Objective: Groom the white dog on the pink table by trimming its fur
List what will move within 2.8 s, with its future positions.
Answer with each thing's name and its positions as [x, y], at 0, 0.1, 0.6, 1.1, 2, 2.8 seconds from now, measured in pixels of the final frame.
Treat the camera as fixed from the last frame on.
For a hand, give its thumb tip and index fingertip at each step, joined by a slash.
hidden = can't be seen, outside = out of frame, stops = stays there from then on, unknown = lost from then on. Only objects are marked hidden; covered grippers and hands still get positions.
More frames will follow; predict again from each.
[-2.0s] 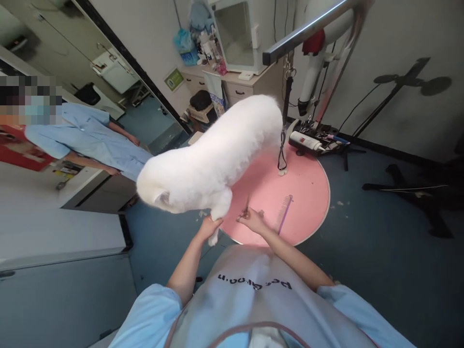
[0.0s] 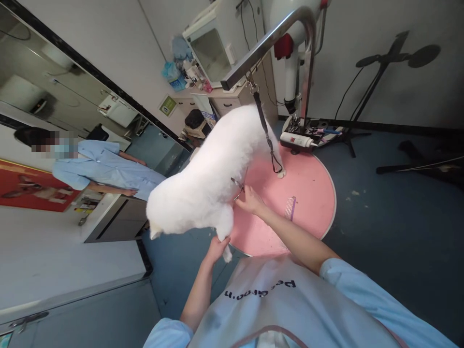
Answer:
metal grooming scissors: [239, 188] [241, 181] [243, 174] [248, 172] [254, 154] [260, 185]
left hand: [229, 238]/[226, 243] [229, 238]/[226, 243] [230, 237]/[228, 243] [231, 236]/[228, 243] [235, 234]/[233, 240] [185, 216]/[191, 206]
right hand: [241, 198]/[242, 191] [244, 197]/[242, 191] [242, 191]/[243, 186] [247, 185]/[248, 179] [258, 170]/[257, 162] [254, 194]/[255, 190]

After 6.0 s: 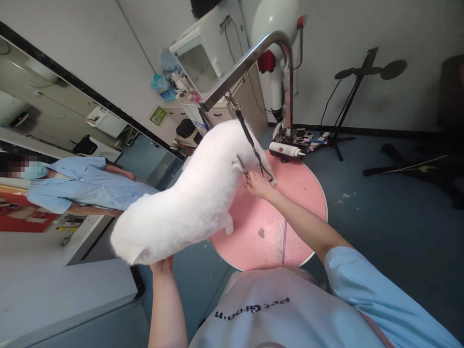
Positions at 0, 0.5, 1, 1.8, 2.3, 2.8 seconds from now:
metal grooming scissors: [243, 169] [246, 171] [237, 198] [226, 227] [206, 237] [208, 241]
right hand: [249, 183]/[247, 177] [251, 185]/[248, 180] [238, 211]/[237, 206] [218, 235]/[224, 227] [197, 245]/[206, 240] [200, 241]/[205, 238]

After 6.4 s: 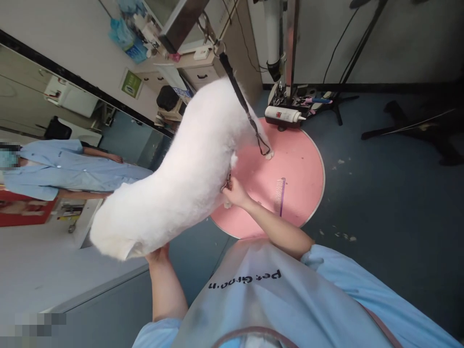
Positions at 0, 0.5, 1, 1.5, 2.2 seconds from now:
metal grooming scissors: [228, 180] [229, 177] [229, 180] [233, 178] [238, 165]
right hand: [221, 190]/[223, 184] [223, 186]/[225, 179] [222, 187]/[224, 181] [226, 184]/[228, 177] [235, 174]/[237, 169]

